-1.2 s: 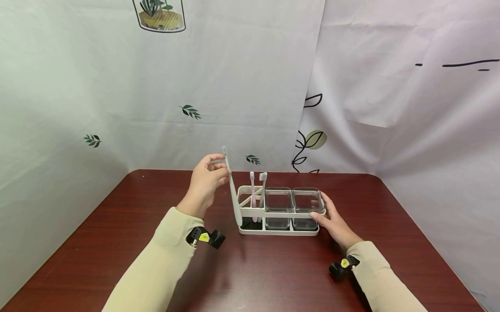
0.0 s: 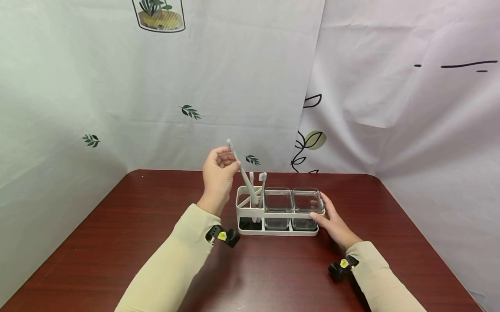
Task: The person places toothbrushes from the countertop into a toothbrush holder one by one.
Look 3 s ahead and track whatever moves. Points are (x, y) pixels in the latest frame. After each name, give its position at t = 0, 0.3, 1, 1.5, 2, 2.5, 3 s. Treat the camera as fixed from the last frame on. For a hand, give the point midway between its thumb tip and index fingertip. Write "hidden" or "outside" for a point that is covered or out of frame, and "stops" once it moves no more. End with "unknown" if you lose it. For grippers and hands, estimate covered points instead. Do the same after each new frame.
white toothbrush: (243, 173) (247, 177) (250, 187) (251, 194) (252, 198) (252, 202) (253, 203)
left hand: (232, 157) (237, 163) (242, 174) (243, 182) (245, 187) (245, 191) (246, 193)

